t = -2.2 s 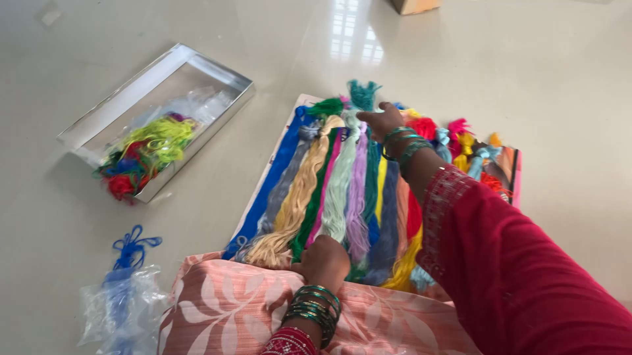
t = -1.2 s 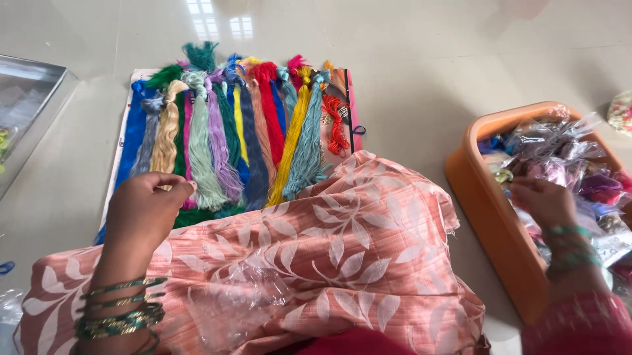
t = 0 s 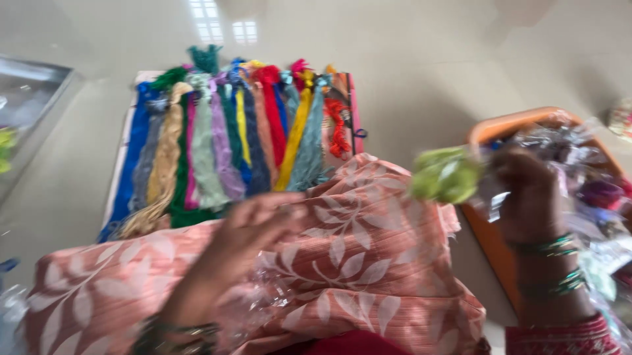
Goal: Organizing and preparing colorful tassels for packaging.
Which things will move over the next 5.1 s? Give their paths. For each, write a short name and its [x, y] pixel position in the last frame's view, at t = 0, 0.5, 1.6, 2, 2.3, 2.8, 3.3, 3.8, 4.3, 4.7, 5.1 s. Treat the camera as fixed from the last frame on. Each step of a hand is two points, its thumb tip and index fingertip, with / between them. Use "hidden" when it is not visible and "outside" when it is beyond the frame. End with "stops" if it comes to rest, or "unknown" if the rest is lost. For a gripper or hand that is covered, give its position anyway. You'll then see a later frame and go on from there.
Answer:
lime green thread skein: [446, 176] [256, 264] [240, 276] [243, 276] [242, 274] [318, 240] [277, 263] [267, 257] [280, 267] [320, 251] [333, 246]
small clear plastic bag: [464, 177] [270, 263] [234, 284] [243, 280] [232, 276] outside outside stops
left hand: [293, 213]/[300, 199] [231, 262]/[232, 260] [191, 274]/[195, 275] [189, 276]/[194, 270] [181, 279]/[189, 273] outside outside outside/[259, 324] [195, 307]/[203, 314] [243, 293]/[251, 294] [275, 296]/[276, 297]
right hand: [513, 163]/[508, 168] [306, 247]/[286, 230] [290, 280]/[270, 259] [295, 281]/[268, 267] [290, 272]/[275, 261] [338, 234]/[329, 238] [286, 263]/[270, 258] [294, 270]/[278, 253] [321, 245]/[310, 226] [370, 231]/[364, 216] [372, 267]/[370, 227]

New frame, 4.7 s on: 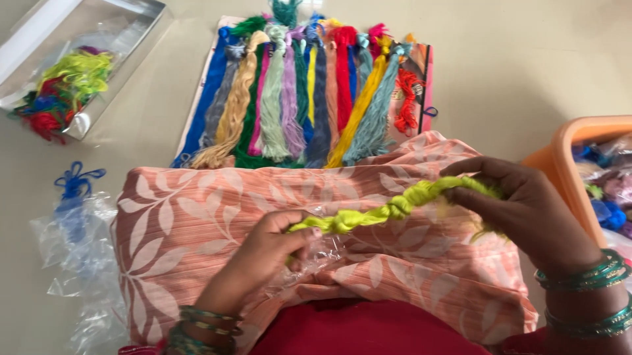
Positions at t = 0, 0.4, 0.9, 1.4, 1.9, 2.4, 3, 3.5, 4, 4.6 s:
lime green thread skein: [395, 207] [405, 208] [400, 213] [393, 211] [381, 215] [373, 216] [356, 213] [349, 238] [351, 235] [325, 219]
left hand: [315, 231]/[320, 235] [341, 242]/[340, 244] [339, 237]/[340, 238] [331, 232]/[335, 231] [339, 227]/[349, 222] [330, 225]/[341, 217] [300, 216]/[308, 209] [291, 215]/[300, 210] [280, 213]/[290, 208] [282, 212]/[293, 210]
right hand: [454, 194]/[447, 182] [461, 223]/[466, 184] [434, 260]/[424, 241] [433, 250]/[425, 239] [429, 236]/[418, 218] [435, 204]/[419, 217] [428, 214]/[418, 205] [410, 252]/[397, 258] [446, 217]/[440, 229] [350, 278]/[333, 248]

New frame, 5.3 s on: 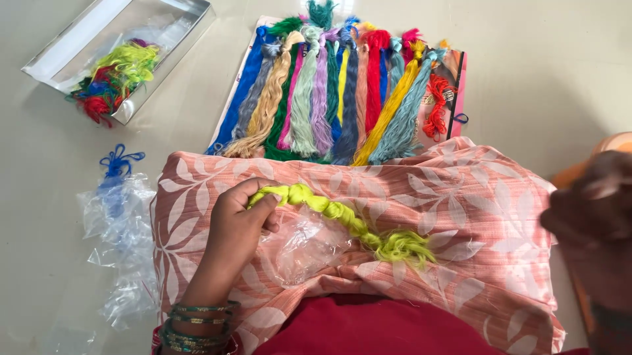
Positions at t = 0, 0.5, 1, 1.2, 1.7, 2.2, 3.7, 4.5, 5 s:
lime green thread skein: [346, 217] [353, 231] [315, 225] [282, 217] [272, 220] [269, 221] [237, 220] [263, 215] [267, 234]
left hand: [275, 196]/[282, 192] [347, 234]/[359, 217] [237, 242]/[247, 215] [202, 234]/[214, 208] [141, 252]/[134, 214] [155, 233]/[167, 228] [109, 227]/[126, 236] [263, 226]/[263, 219] [291, 249]/[270, 231]
right hand: [617, 187]/[608, 221] [376, 255]/[381, 171] [380, 234]/[366, 214] [352, 229]/[340, 220] [330, 235]/[322, 229] [349, 228]/[339, 210] [318, 226]/[310, 203] [319, 212]/[307, 204] [310, 237]/[293, 234]

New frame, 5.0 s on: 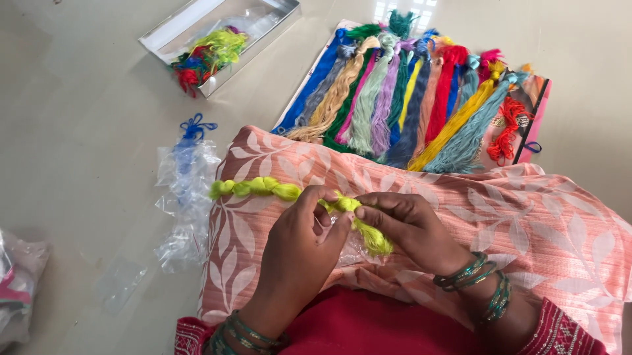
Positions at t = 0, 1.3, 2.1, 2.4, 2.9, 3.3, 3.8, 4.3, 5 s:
lime green thread skein: [326, 202] [267, 189] [325, 183] [309, 181] [317, 182] [318, 186] [334, 179] [327, 161] [312, 183]
left hand: [348, 218]/[331, 198] [331, 210]/[321, 208] [323, 186]/[324, 189] [325, 184]/[314, 186] [312, 175]/[319, 187] [322, 183]/[317, 189] [327, 176]/[331, 191] [309, 153]/[320, 156] [325, 178]/[326, 189]
right hand: [364, 214]/[346, 210] [330, 240]/[320, 200] [338, 182]/[333, 176] [326, 199]/[313, 169] [331, 172]/[323, 167] [332, 198]/[330, 182] [349, 172]/[345, 159] [364, 167]/[359, 157] [334, 194]/[321, 163]

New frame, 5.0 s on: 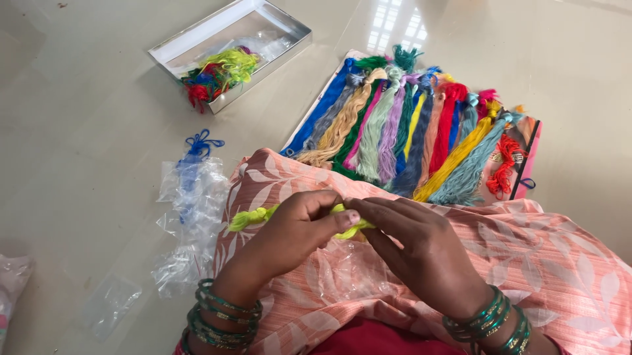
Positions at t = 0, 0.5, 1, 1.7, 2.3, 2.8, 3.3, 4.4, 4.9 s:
lime green thread skein: [341, 219] [342, 208] [324, 193] [377, 203] [359, 223] [332, 209] [324, 211] [331, 228] [328, 231]
left hand: [353, 214]/[351, 224] [328, 185]/[342, 201] [294, 177]/[319, 174] [310, 209]/[312, 217] [301, 221]/[284, 231] [267, 225]/[265, 235] [270, 241]/[273, 235] [311, 250]/[315, 235] [312, 245]/[315, 229]
right hand: [364, 232]/[355, 201] [379, 219]/[370, 193] [377, 226]/[373, 204] [429, 207]/[422, 199] [424, 220]/[419, 179] [417, 204]/[400, 190] [344, 228]/[337, 215] [315, 262]/[323, 250] [318, 260]/[327, 252]

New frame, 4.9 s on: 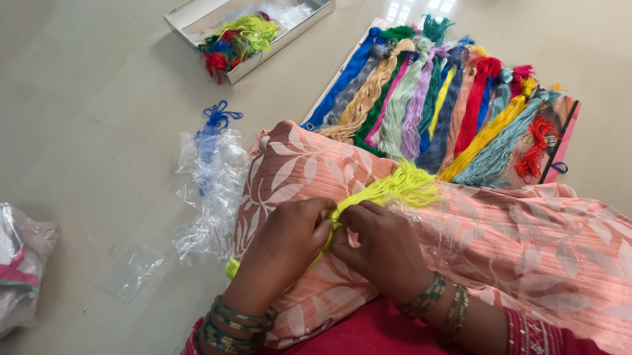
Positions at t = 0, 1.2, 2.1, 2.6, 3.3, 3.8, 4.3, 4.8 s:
lime green thread skein: [348, 207] [366, 231] [367, 227] [373, 222] [391, 214] [426, 221] [452, 224] [384, 220]
left hand: [331, 221]/[334, 204] [369, 221]/[362, 226] [357, 209]/[361, 222] [350, 204]/[356, 208] [368, 206]/[376, 201] [388, 222]/[393, 214] [368, 222]/[374, 214] [349, 197]/[362, 205]
right hand: [337, 236]/[346, 229] [380, 245]/[377, 213] [389, 231]/[391, 191] [416, 212]/[401, 213] [421, 214]/[440, 219] [484, 205]/[471, 173] [593, 177]/[560, 161] [489, 224]/[502, 173]

